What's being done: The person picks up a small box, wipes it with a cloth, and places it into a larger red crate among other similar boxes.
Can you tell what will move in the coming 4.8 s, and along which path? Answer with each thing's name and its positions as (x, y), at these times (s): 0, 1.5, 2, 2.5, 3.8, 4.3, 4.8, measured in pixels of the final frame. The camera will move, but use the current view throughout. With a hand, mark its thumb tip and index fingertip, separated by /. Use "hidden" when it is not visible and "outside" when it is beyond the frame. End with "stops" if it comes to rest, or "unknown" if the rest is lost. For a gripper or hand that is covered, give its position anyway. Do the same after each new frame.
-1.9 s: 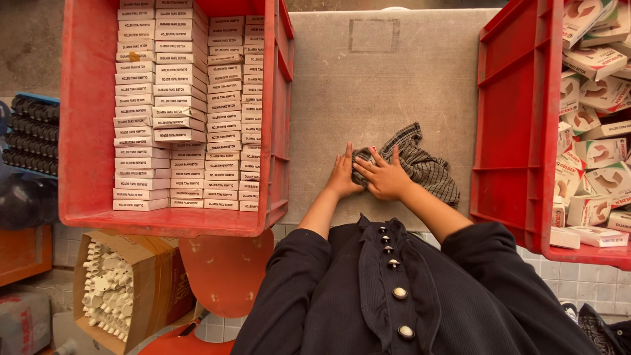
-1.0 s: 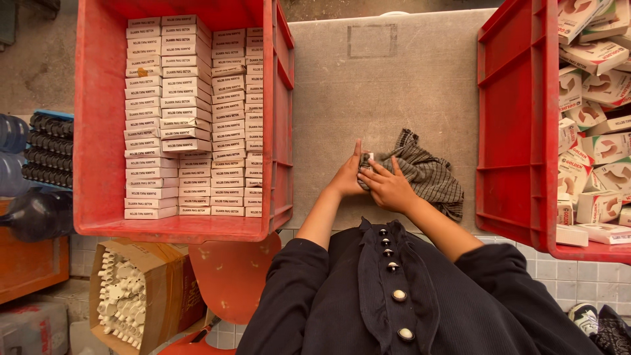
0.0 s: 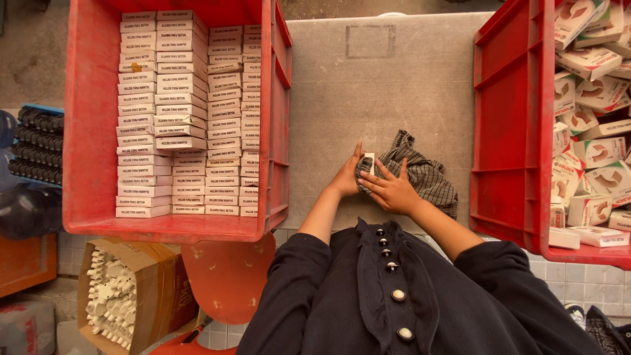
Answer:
small white printed box: (367, 166) (360, 178) (361, 175) (359, 154) (188, 152) stops
left hand: (370, 190)/(358, 142) (358, 198)/(361, 149) (360, 198)/(356, 145) (373, 181)/(339, 144) (178, 148)/(187, 157) (170, 147)/(181, 157) (168, 144)/(179, 156)
right hand: (369, 192)/(357, 178) (362, 182)/(366, 158) (370, 196)/(364, 177) (387, 170)/(389, 165) (169, 133)/(208, 140) (181, 130)/(205, 141) (176, 127)/(204, 138)

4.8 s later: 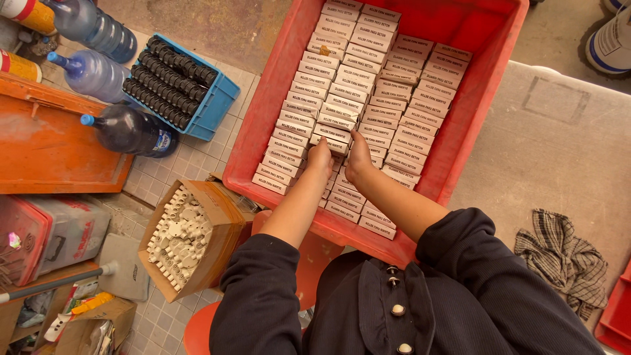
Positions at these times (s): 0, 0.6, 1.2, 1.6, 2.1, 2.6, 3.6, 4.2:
dark checkered cloth: (562, 258) (562, 258) (562, 258) (562, 258) (562, 258) (562, 258) (579, 275) (570, 275)
small white printed box: hidden hidden hidden outside outside (611, 235) (496, 240) (487, 238)
left hand: (324, 136)/(319, 147) (495, 130)/(468, 110) outside outside outside (591, 253)/(567, 217) (477, 251)/(497, 214) (468, 254)/(495, 218)
right hand: (352, 127)/(358, 142) (516, 144)/(500, 131) outside outside outside outside (517, 242)/(505, 227) (498, 265)/(499, 237)

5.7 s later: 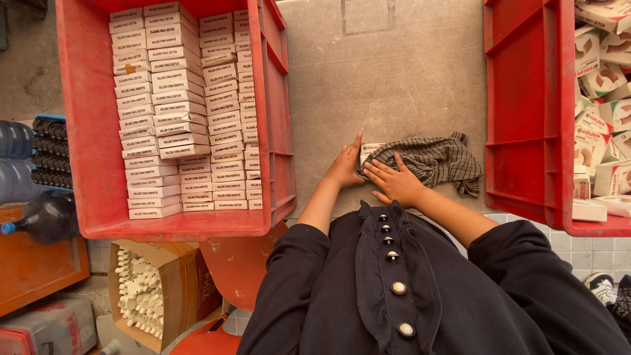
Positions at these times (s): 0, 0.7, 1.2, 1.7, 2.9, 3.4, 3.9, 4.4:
dark checkered cloth: (434, 161) (434, 159) (431, 160) (431, 159) (438, 164) (434, 163) (422, 177) (415, 173)
left hand: (364, 181)/(361, 132) (365, 184)/(359, 132) (364, 184)/(360, 132) (363, 184)/(359, 133) (376, 184)/(371, 128) (377, 185)/(371, 129) (375, 184)/(371, 126) (371, 186)/(370, 132)
right hand: (372, 193)/(363, 170) (370, 180)/(367, 157) (369, 197)/(370, 167) (364, 187)/(367, 157) (378, 194)/(370, 173) (378, 197)/(369, 177) (398, 157)/(394, 143) (420, 162)/(414, 150)

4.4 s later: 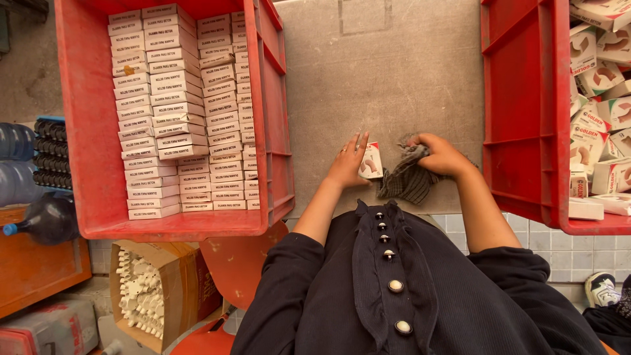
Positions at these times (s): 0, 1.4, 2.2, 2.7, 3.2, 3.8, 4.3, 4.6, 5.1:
dark checkered cloth: (412, 174) (427, 155) (427, 153) (426, 153) (427, 155) (427, 158) (405, 165) (408, 154) (408, 154)
left hand: (368, 186)/(367, 133) (361, 184)/(355, 135) (361, 186)/(350, 135) (360, 186)/(350, 136) (361, 186)/(349, 135) (363, 189)/(349, 135) (372, 182)/(359, 126) stops
right hand: (417, 163)/(411, 151) (362, 178)/(352, 157) (363, 167)/(354, 149) (363, 169)/(352, 151) (364, 169)/(355, 150) (385, 163)/(380, 147) (375, 140)/(376, 136) (371, 182)/(361, 171) (366, 184)/(355, 171)

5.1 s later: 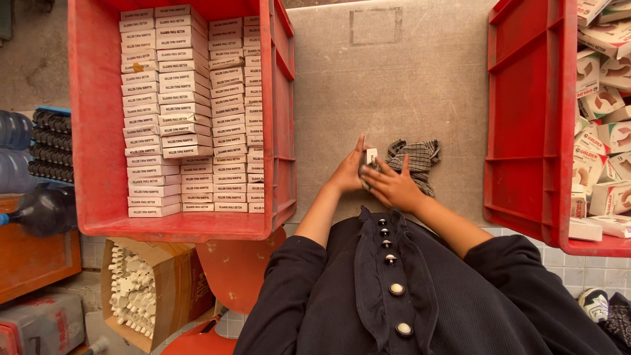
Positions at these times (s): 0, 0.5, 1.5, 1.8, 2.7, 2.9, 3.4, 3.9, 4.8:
dark checkered cloth: (412, 163) (410, 166) (411, 163) (412, 161) (426, 164) stops
small white printed box: (370, 160) (368, 164) (368, 166) (360, 173) (367, 167) (362, 154) (287, 143) (159, 163) (177, 157)
left hand: (371, 186)/(362, 135) (374, 187)/(360, 136) (362, 191)/(360, 141) (363, 192)/(356, 140) (367, 191)/(350, 141) (373, 182)/(337, 138) (300, 181)/(250, 140) (165, 161)/(152, 162) (175, 158)/(185, 130)
right hand: (370, 191)/(359, 177) (370, 176)/(366, 157) (381, 202)/(371, 185) (361, 174)/(360, 153) (404, 192)/(399, 179) (396, 172)/(403, 160) (333, 162)/(317, 138) (160, 147)/(167, 157) (149, 137)/(182, 136)

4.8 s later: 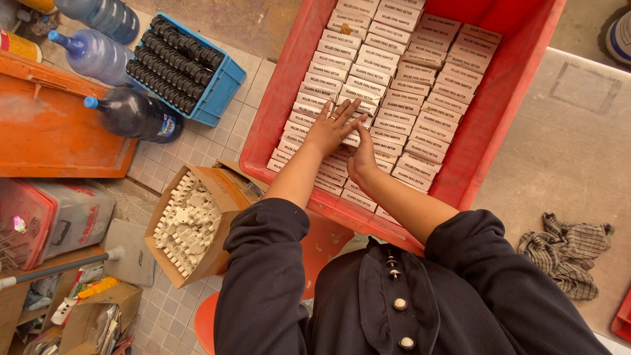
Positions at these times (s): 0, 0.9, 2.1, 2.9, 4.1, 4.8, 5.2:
dark checkered cloth: (566, 252) (566, 252) (566, 252) (566, 252) (564, 255) (540, 266) (540, 265)
small white printed box: hidden hidden outside outside (498, 228) (520, 229) (514, 228)
left hand: (337, 135)/(366, 115) (346, 167)/(368, 112) outside outside (482, 250)/(497, 204) (501, 250)/(521, 207) (494, 248)/(516, 205)
right hand: (359, 113)/(364, 120) (454, 122)/(425, 125) outside outside (560, 230)/(580, 214) (559, 244)/(565, 223) (581, 262)/(567, 250)

